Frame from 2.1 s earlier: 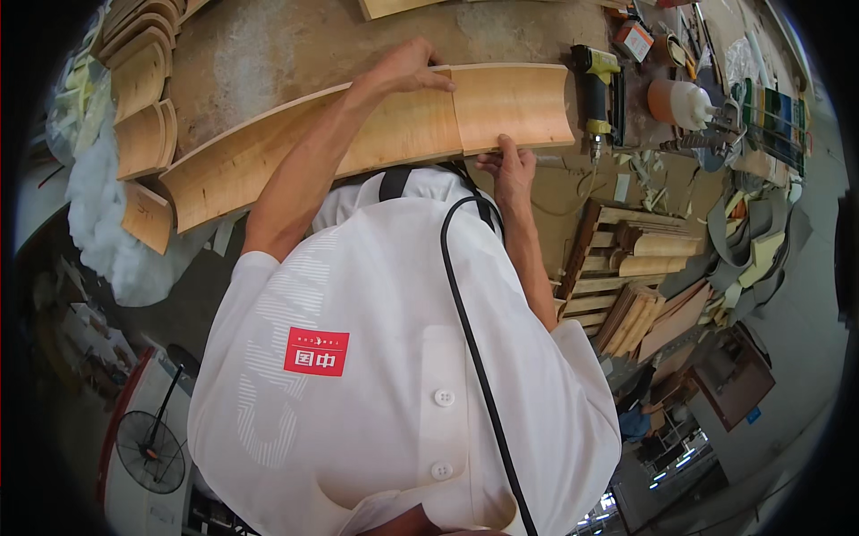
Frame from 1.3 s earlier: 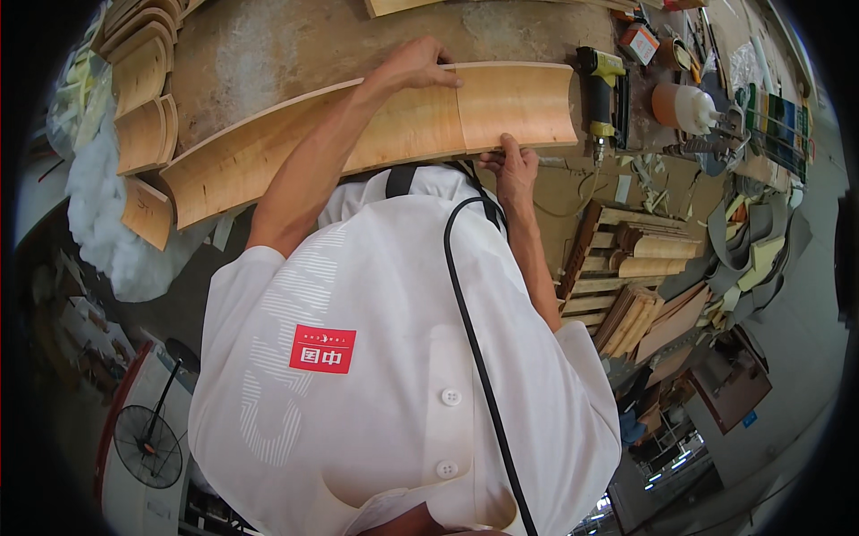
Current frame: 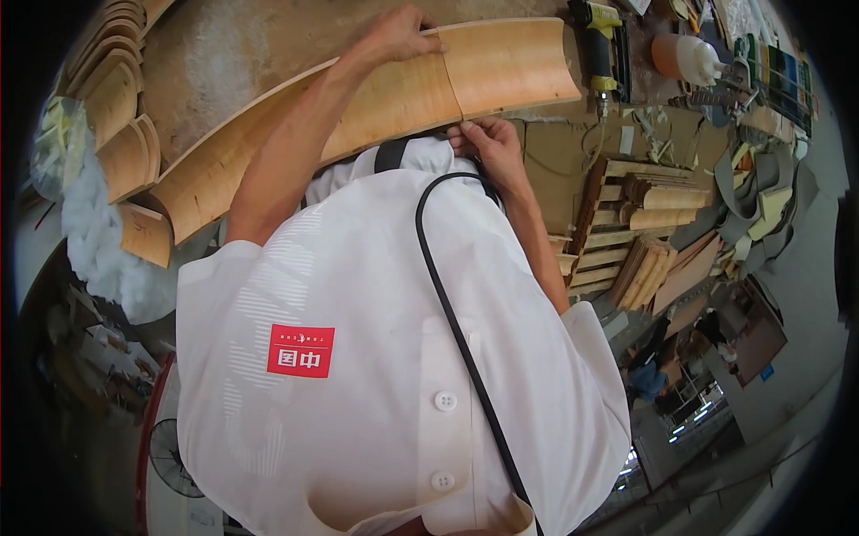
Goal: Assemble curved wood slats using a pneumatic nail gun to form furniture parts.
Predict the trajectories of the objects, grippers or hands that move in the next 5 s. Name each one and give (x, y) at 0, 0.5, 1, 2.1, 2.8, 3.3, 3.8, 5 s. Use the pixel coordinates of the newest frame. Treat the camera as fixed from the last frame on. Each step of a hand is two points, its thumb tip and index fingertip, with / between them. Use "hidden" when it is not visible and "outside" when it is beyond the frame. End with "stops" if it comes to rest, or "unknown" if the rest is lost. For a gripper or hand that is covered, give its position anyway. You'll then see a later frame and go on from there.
long curved plywood panel: (306, 123) (306, 124) (306, 125) (306, 126) (302, 129) (302, 130) (291, 137) (277, 141)
short curved plywood piece: (509, 66) (508, 66) (509, 67) (508, 65) (507, 65) (514, 63) (565, 30) outside
left hand: (443, 47)/(431, 34) (443, 51)/(431, 38) (443, 50)/(431, 38) (442, 52)/(432, 39) (439, 51)/(431, 35) (450, 55)/(443, 36) (454, 65)/(446, 44) outside
right hand: (465, 123)/(455, 127) (476, 109)/(456, 123) (468, 118)/(455, 129) (467, 120)/(455, 128) (465, 111)/(458, 121) (472, 113)/(472, 119) (530, 84)/(527, 83) (566, 29)/(557, 40)

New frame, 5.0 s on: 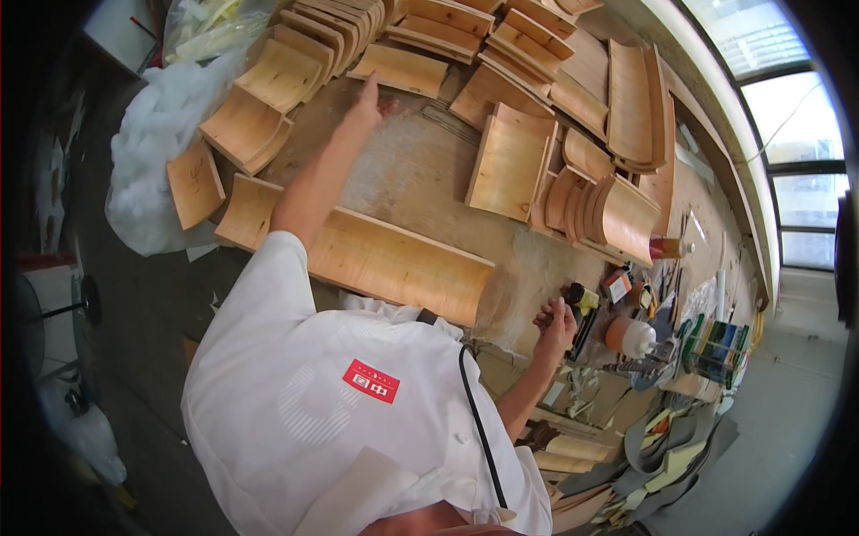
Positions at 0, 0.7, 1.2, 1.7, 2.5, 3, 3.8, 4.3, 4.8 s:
long curved plywood panel: (360, 255) (360, 255) (360, 255) (360, 255) (360, 255) (364, 263) (427, 258) stops
short curved plywood piece: (400, 70) (432, 106) (477, 236) (460, 252) (427, 240) (374, 226) (249, 235) (266, 214) (270, 212)
left hand: (383, 76)/(384, 87) (405, 128)/(405, 122) (450, 248)/(451, 244) (438, 253)/(442, 254) (414, 252)/(412, 242) (370, 245)/(362, 233) (245, 253)/(244, 251) (253, 228)/(255, 226) (275, 230)/(277, 226)
right hand: (562, 299)/(552, 303) (527, 304)/(518, 304) (503, 274)/(487, 277) (494, 285)/(482, 286) (468, 271)/(462, 272) (482, 268)/(494, 262) (546, 272)/(549, 270) (464, 287)/(446, 294) (472, 290)/(462, 294)

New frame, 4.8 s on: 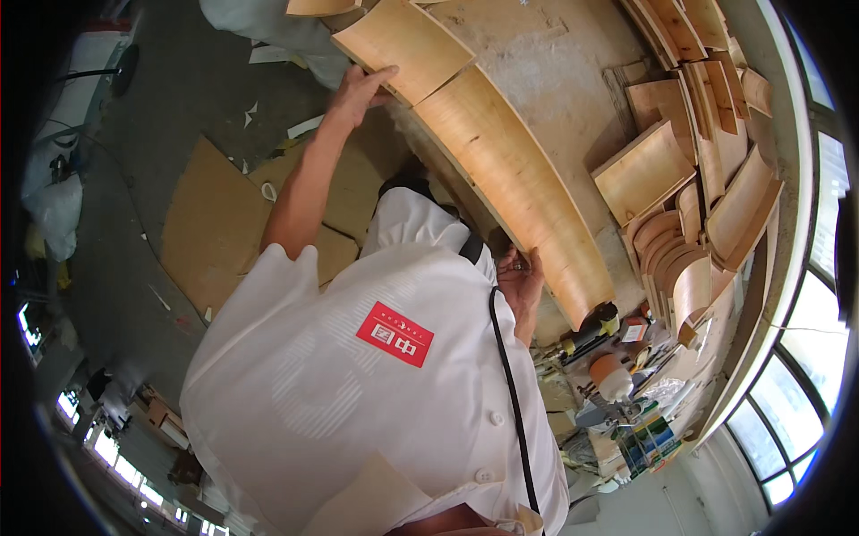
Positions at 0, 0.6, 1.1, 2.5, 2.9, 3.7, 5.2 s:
long curved plywood panel: (523, 188) (534, 196) (535, 200) (524, 224) (524, 220) (520, 223) (528, 220)
short curved plywood piece: (405, 48) (410, 64) (413, 64) (404, 82) stops
left hand: (394, 68)/(393, 66) (424, 100)/(422, 95) (422, 107)/(418, 105) (476, 98)/(477, 84) stops
right hand: (536, 249)/(523, 245) (546, 249)/(540, 246) (512, 225)/(497, 219) (439, 146)/(425, 151) (415, 140)/(417, 148) (413, 143)/(415, 148) (426, 137)/(410, 139)

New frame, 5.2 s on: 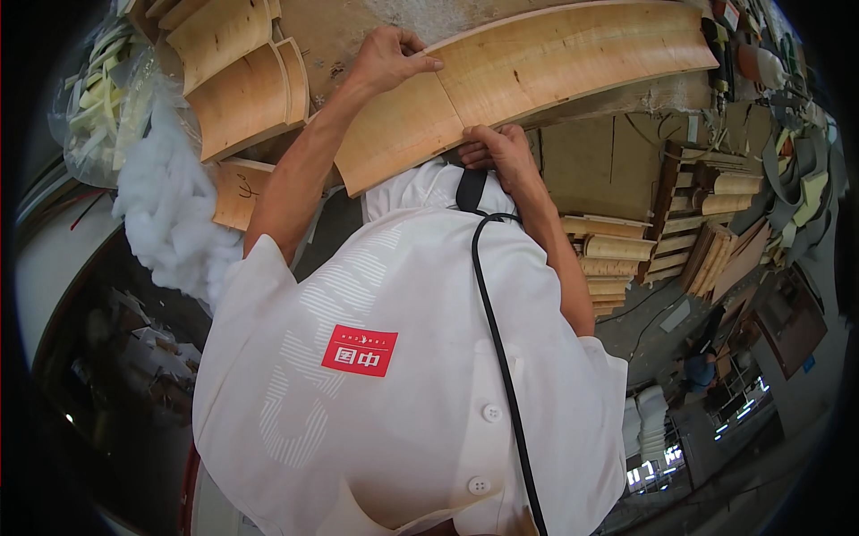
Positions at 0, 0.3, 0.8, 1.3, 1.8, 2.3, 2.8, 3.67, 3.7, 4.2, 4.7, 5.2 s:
short curved plywood piece: (395, 130) (395, 130) (400, 132) (399, 126) (376, 58) outside (390, 7) stops
short curved plywood piece with knots: hidden hidden hidden hidden (226, 32) (226, 32) (237, 27) (193, 16) (193, 17) (284, 32) (375, 120) (387, 119)
left hand: (438, 66)/(420, 57) (439, 65)/(422, 57) (436, 62)/(420, 57) (440, 58)/(422, 51) outside outside (225, 35)/(205, 42) (155, 22)/(150, 20) (158, 20)/(154, 17) (243, 32)/(234, 28) (327, 129)/(313, 127) (335, 129)/(313, 131)
right hand: (470, 130)/(464, 143) (470, 130)/(464, 142) (470, 140)/(474, 143) (470, 134)/(470, 132) (491, 116)/(491, 124) (492, 115)/(492, 125) (494, 115)/(488, 127) (496, 113)/(498, 123) (496, 113)/(498, 123) (494, 116)/(486, 123) (493, 109)/(480, 118) (493, 108)/(480, 119)

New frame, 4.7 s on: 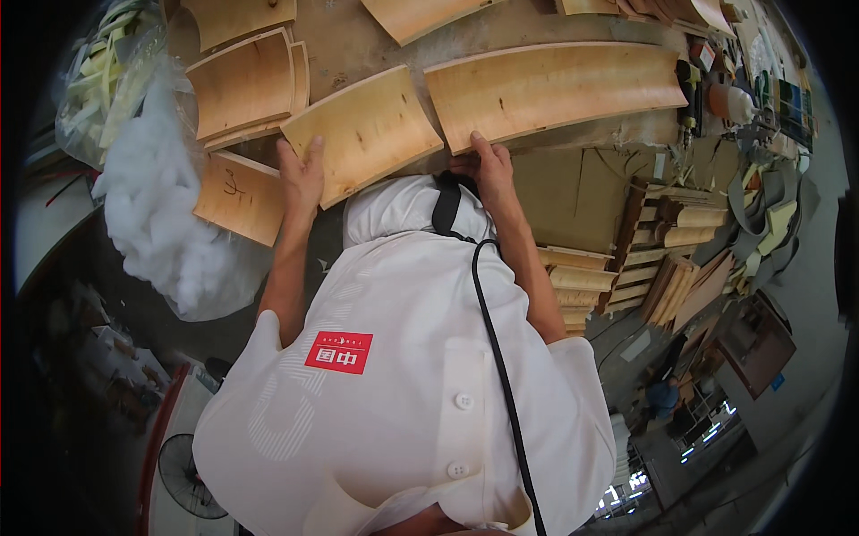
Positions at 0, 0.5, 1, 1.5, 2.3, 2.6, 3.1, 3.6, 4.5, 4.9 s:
short curved plywood piece with knots: (364, 134) (374, 135) (379, 137) (383, 143) (381, 142) (380, 142) (379, 141) (378, 142) (376, 143) (387, 141)
left hand: (318, 137)/(304, 134) (325, 139)/(302, 138) (419, 88)/(408, 75) (424, 91)/(416, 78) (424, 88)/(415, 74) (425, 90)/(414, 79) (426, 88)/(416, 71) (425, 84)/(416, 71) (417, 89)/(407, 84) (429, 83)/(419, 74)
right hand: (474, 134)/(461, 143) (474, 133)/(460, 143) (472, 135)/(458, 145) (473, 137)/(458, 151) (465, 139)/(456, 147) (464, 138)/(455, 147) (445, 157)/(445, 162) (447, 159)/(439, 159) (444, 157)/(433, 165) (451, 157)/(441, 162)

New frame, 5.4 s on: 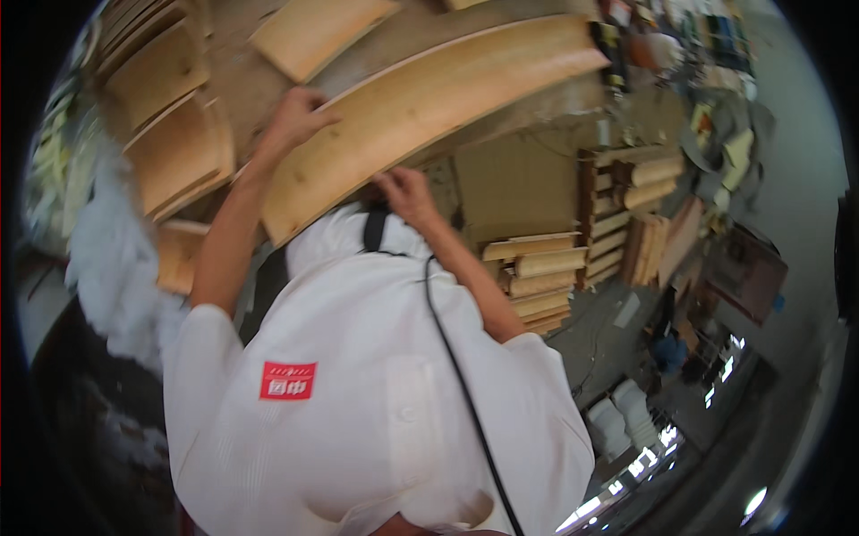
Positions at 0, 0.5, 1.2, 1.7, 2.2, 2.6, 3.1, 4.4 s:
right hand: (375, 176)/(376, 180) (382, 175)/(394, 181) (382, 177)/(383, 180) (384, 179)/(380, 181) (383, 178)/(380, 182) (383, 176)/(377, 180) (388, 156)/(383, 171) (598, 63)/(615, 46)

